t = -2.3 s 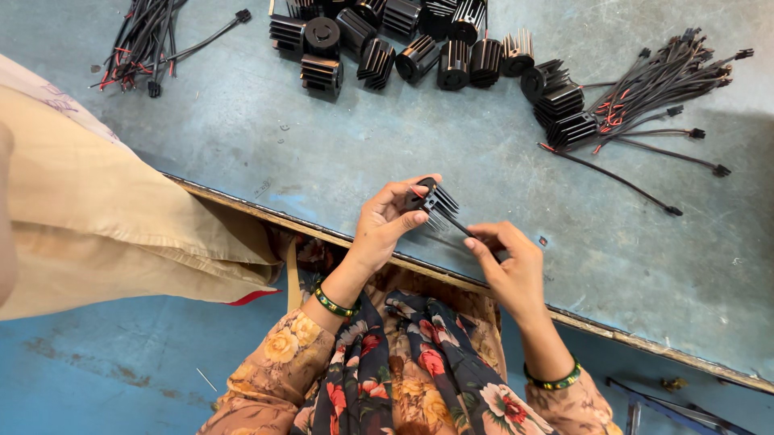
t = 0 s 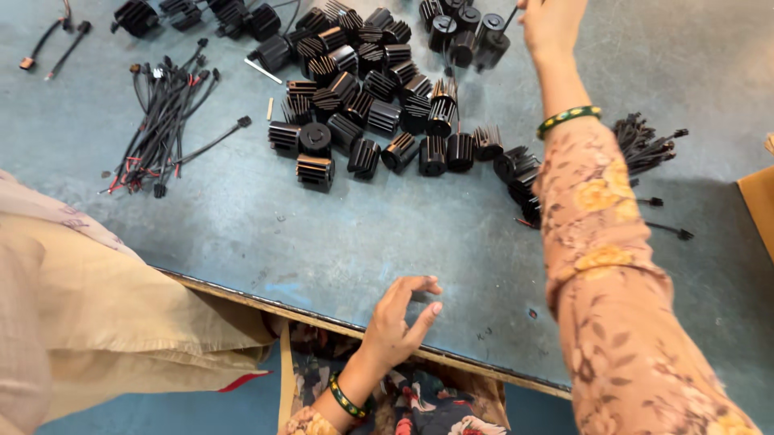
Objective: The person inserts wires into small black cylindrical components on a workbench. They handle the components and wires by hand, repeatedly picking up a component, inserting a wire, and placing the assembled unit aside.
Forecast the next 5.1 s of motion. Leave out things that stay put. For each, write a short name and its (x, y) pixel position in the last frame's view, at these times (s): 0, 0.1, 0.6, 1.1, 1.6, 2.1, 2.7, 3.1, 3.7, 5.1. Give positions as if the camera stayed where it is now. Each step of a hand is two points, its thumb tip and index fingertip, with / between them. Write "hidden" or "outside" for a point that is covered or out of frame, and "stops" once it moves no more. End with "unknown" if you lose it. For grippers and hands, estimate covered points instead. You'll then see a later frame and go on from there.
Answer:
black finned cylindrical heat sink: (487, 144) (487, 144) (489, 145) (466, 260) (430, 298) (396, 278) (382, 291) (384, 297) (403, 324) (372, 287)
black wire with connector: (527, 224) (527, 224) (527, 224) (527, 224) (587, 244) (545, 266) (423, 340) (417, 343) (452, 328) (426, 336)
left hand: (436, 304)/(429, 280) (437, 303)/(431, 279) (437, 305)/(435, 292) (447, 319)/(423, 275) (405, 286)/(412, 265) (368, 257)/(402, 250) (365, 279)/(388, 256) (364, 284)/(374, 263) (408, 292)/(416, 289) (340, 255)/(362, 254)
right hand: outside (511, 3)/(514, 3) (482, 160)/(474, 131) (456, 245)/(456, 227) (560, 247)/(573, 233) (553, 274)/(556, 271) (434, 350)/(433, 338) (426, 350)/(422, 333) (464, 334)/(453, 321) (439, 346)/(435, 338)

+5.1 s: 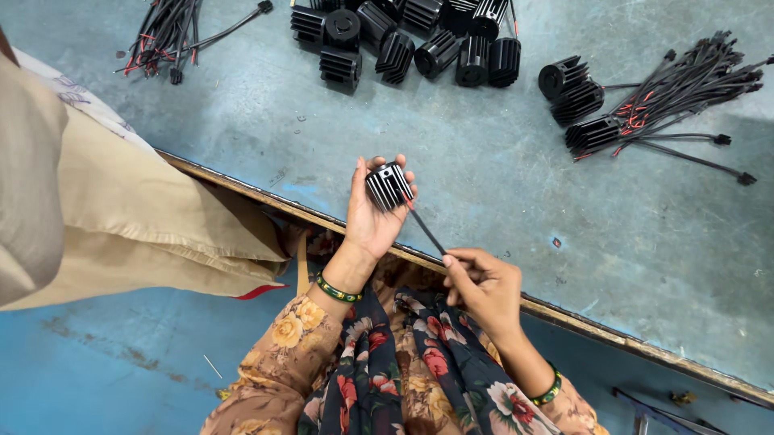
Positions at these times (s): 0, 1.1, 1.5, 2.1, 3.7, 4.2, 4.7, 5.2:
black finned cylindrical heat sink: (388, 186) (393, 191) (396, 192) (402, 203) outside outside stops
black wire with connector: (438, 247) (432, 241) (427, 242) (427, 236) outside hidden hidden hidden
left hand: (359, 161)/(381, 163) (364, 166)/(386, 165) (368, 167)/(388, 167) (387, 179)/(406, 179) (439, 204)/(435, 183) (438, 205)/(437, 197) (444, 211)/(441, 203) (447, 206)/(445, 198)
right hand: (450, 262)/(446, 255) (440, 253)/(439, 245) (436, 254)/(434, 245) (439, 242)/(430, 242) outside (656, 57)/(679, 36) (651, 142)/(644, 123) (648, 157)/(654, 141)

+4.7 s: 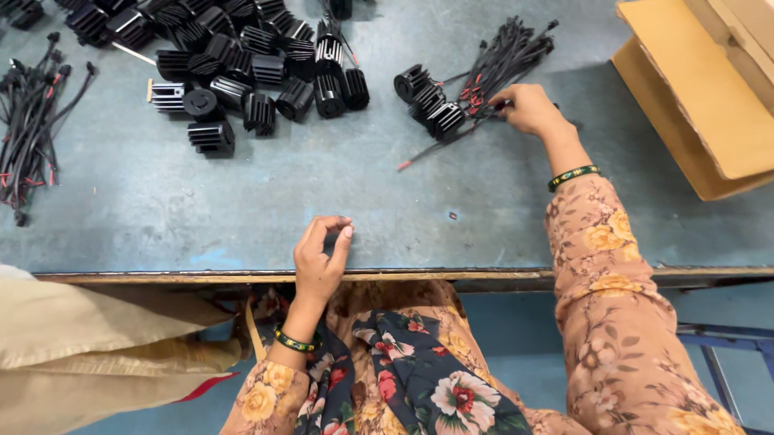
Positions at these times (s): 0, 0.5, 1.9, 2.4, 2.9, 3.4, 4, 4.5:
black finned cylindrical heat sink: (445, 120) (445, 120) (328, 191) (320, 195) (329, 203) (325, 197) (325, 205) (353, 228)
black wire with connector: (466, 129) (471, 139) (448, 187) (445, 182) (437, 207) (384, 249) (380, 258) (384, 260)
left hand: (347, 228)/(343, 222) (349, 223)/(345, 216) (308, 185)/(336, 172) (294, 186)/(325, 171) (300, 185)/(332, 167) (299, 191)/(321, 174) (300, 195)/(318, 181) (352, 210)/(363, 208)
right hand: (504, 112)/(493, 100) (506, 125)/(504, 111) (471, 231)/(472, 207) (439, 173)/(445, 149) (445, 216)/(437, 194) (393, 250)/(383, 239) (387, 257)/(375, 261) (393, 255)/(381, 264)

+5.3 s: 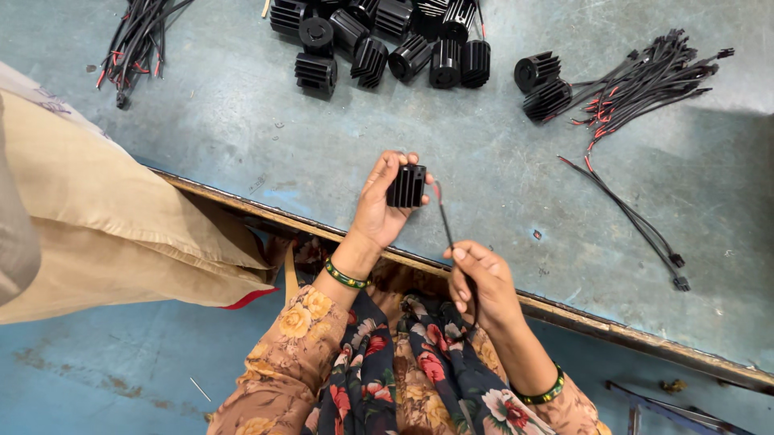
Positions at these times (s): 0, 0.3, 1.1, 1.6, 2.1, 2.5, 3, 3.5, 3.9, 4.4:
black finned cylindrical heat sink: (406, 186) (424, 206) (387, 171) (392, 178) (394, 187) (387, 180) (388, 178) (389, 182) stops
black wire with connector: (452, 248) (463, 237) (439, 257) (425, 242) (426, 242) (425, 239) (433, 235) (431, 233) stops
left hand: (394, 160)/(406, 167) (441, 192)/(440, 193) (359, 149)/(377, 145) (375, 160)/(381, 160) (373, 173)/(383, 169) (361, 162)/(377, 160) (366, 167)/(373, 159) (363, 168)/(376, 164) (361, 169)/(376, 165) (366, 170)/(374, 172)
right hand: (459, 250)/(445, 257) (463, 243)/(462, 239) (444, 263)/(437, 269) (429, 247)/(422, 252) (429, 248)/(424, 251) (428, 247)/(425, 251) (436, 244)/(435, 246) (430, 239)/(437, 239) stops

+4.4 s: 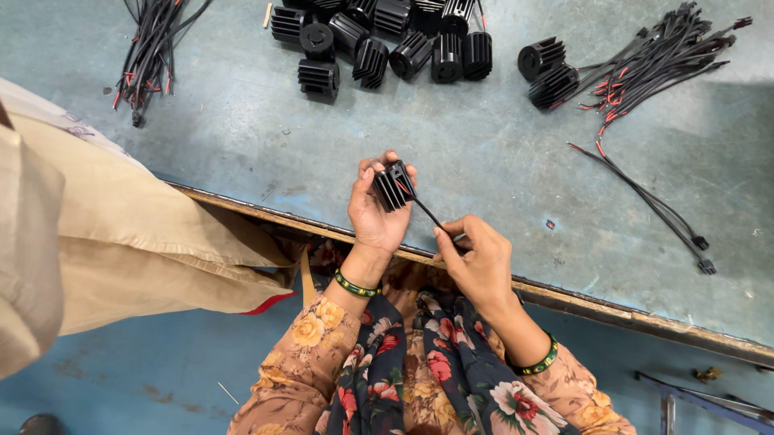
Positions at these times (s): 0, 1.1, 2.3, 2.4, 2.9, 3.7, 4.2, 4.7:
black finned cylindrical heat sink: (393, 186) (407, 197) (432, 214) (427, 209) (463, 172) outside stops
black wire with connector: (440, 226) (439, 220) (470, 267) (466, 267) (515, 86) outside hidden hidden
black finned cylindrical heat sink: (541, 59) (541, 59) (541, 59) (541, 59) (541, 59) (541, 59) (490, 108) (445, 169)
black finned cylindrical heat sink: (553, 87) (553, 87) (553, 87) (553, 87) (553, 87) (553, 87) (507, 128) (473, 195)
left hand: (368, 172)/(376, 173) (402, 191)/(399, 176) (451, 225)/(441, 204) (452, 226)/(442, 199) (467, 233)/(437, 163) (451, 206)/(442, 175) (452, 208)/(448, 185) (447, 203)/(426, 162)
right hand: (439, 231)/(446, 231) (441, 225)/(441, 226) (445, 208)/(444, 195) (453, 204)/(451, 192) outside outside (478, 120)/(487, 89) (446, 169)/(430, 153)

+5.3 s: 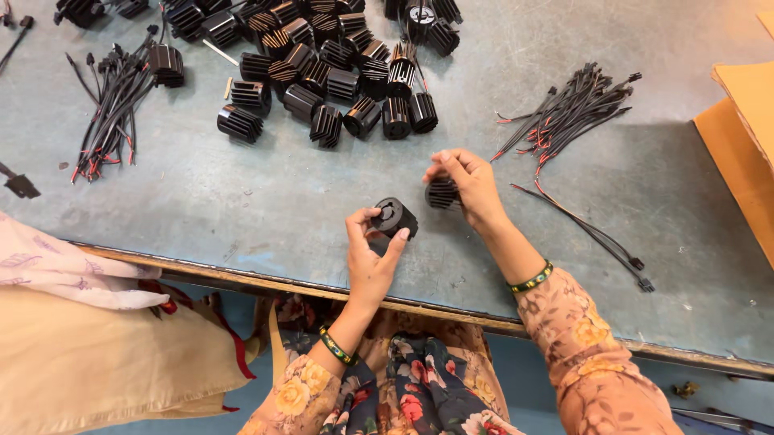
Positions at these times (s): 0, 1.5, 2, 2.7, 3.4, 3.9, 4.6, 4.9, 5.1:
black finned cylindrical heat sink: (394, 219) (401, 222) (401, 223) (403, 224) (406, 227) (405, 228) (351, 215) (354, 220) (356, 222)
black finned cylindrical heat sink: (443, 192) (460, 200) (435, 167) (429, 174) stops
black wire with connector: (577, 219) (577, 219) (577, 219) (577, 219) (582, 214) (569, 190) (404, 258) (403, 260) (393, 271)
left hand: (404, 231)/(376, 210) (411, 236)/(384, 213) (411, 237)/(384, 214) (409, 238)/(384, 214) (413, 241)/(389, 217) (406, 239)/(386, 217) (335, 217)/(356, 201) (337, 221)/(350, 199) (336, 217)/(350, 201)
right hand: (443, 152)/(433, 158) (449, 205)/(455, 169) (421, 178)/(428, 155) (571, 144)/(561, 133) (565, 214)/(570, 208) (557, 185)/(563, 180) (441, 237)/(441, 227) (441, 242)/(442, 233) (428, 254)/(428, 244)

